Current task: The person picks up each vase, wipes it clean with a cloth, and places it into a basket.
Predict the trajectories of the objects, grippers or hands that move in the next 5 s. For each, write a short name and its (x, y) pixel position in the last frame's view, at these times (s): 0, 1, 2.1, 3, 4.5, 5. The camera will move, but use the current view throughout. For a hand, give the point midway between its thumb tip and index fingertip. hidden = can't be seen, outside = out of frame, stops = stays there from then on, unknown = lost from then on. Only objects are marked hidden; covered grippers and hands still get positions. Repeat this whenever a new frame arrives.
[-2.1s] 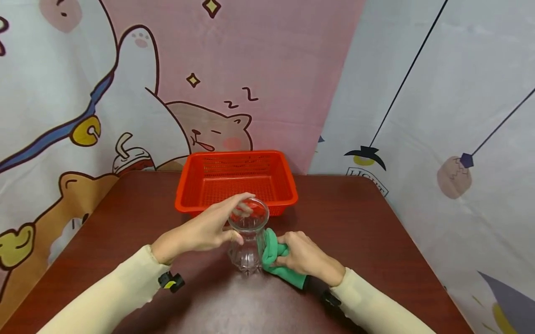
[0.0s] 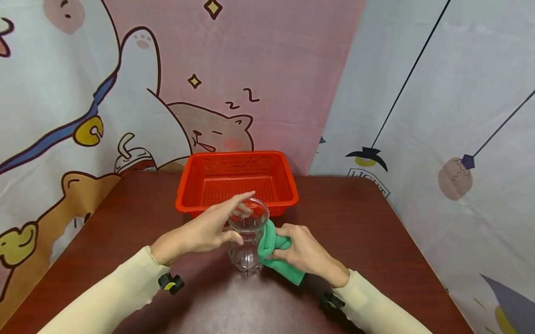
green cloth: (276, 253) (275, 238) (274, 239) (272, 243) (275, 256) (276, 259)
right hand: (272, 250) (273, 234) (271, 236) (268, 237) (269, 249) (274, 259)

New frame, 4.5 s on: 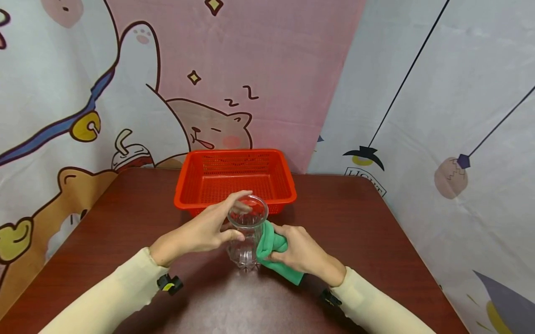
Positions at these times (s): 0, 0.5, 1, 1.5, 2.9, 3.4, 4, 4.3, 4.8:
green cloth: (274, 252) (275, 256) (275, 259) (275, 259) (271, 238) (275, 231) (274, 231) (273, 232) (272, 235)
right hand: (268, 246) (273, 255) (274, 258) (273, 258) (268, 233) (273, 222) (271, 226) (271, 227) (268, 233)

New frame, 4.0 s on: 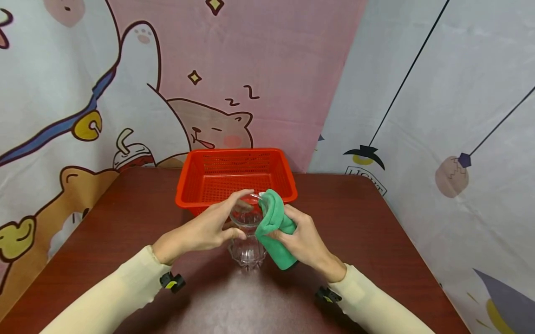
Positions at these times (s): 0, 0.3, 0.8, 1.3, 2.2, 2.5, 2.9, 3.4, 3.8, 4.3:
green cloth: (274, 230) (274, 231) (273, 234) (274, 243) (277, 252) (277, 255) (278, 257) (278, 257) (276, 257) (276, 251)
right hand: (272, 225) (271, 226) (269, 232) (268, 240) (274, 255) (275, 258) (275, 259) (275, 259) (274, 259) (272, 250)

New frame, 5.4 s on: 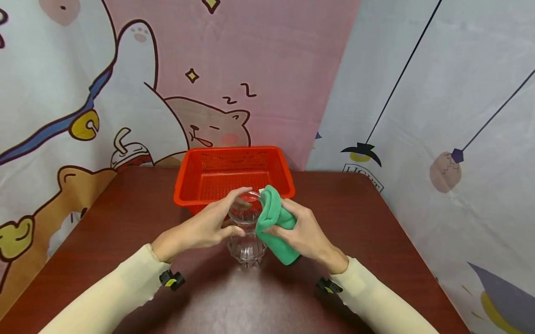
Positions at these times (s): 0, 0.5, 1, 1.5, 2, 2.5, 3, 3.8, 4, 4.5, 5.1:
green cloth: (276, 225) (276, 226) (274, 227) (274, 229) (272, 234) (273, 240) (275, 245) (277, 251) stops
right hand: (271, 217) (271, 218) (271, 218) (269, 225) (267, 232) (267, 236) (269, 246) (272, 249) (272, 252) (275, 258) (273, 257)

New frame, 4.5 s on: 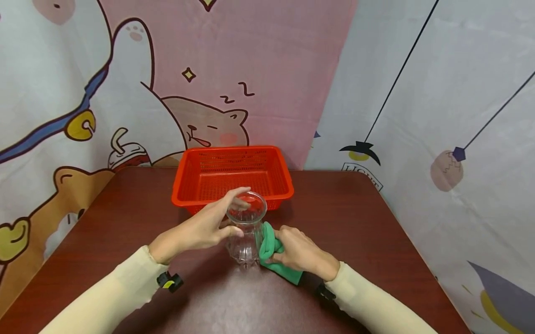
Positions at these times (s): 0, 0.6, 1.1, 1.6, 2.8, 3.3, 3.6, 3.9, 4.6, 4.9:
green cloth: (276, 253) (276, 253) (276, 249) (274, 243) (280, 226) (287, 222) (290, 222) (289, 225) (275, 231) (271, 232)
right hand: (274, 258) (272, 258) (268, 250) (264, 239) (273, 221) (282, 218) (286, 218) (284, 218) (269, 214) (264, 226)

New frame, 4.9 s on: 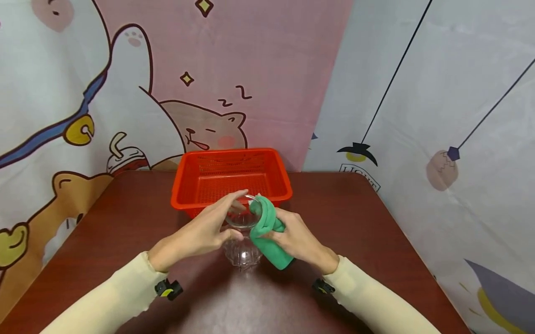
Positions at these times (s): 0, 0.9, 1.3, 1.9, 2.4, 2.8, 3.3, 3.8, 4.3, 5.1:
green cloth: (270, 233) (271, 247) (273, 252) (274, 257) (273, 259) (273, 258) (272, 251) (270, 247) (270, 242) (272, 233)
right hand: (263, 227) (263, 246) (269, 255) (270, 262) (268, 262) (267, 261) (264, 252) (261, 244) (262, 239) (265, 219)

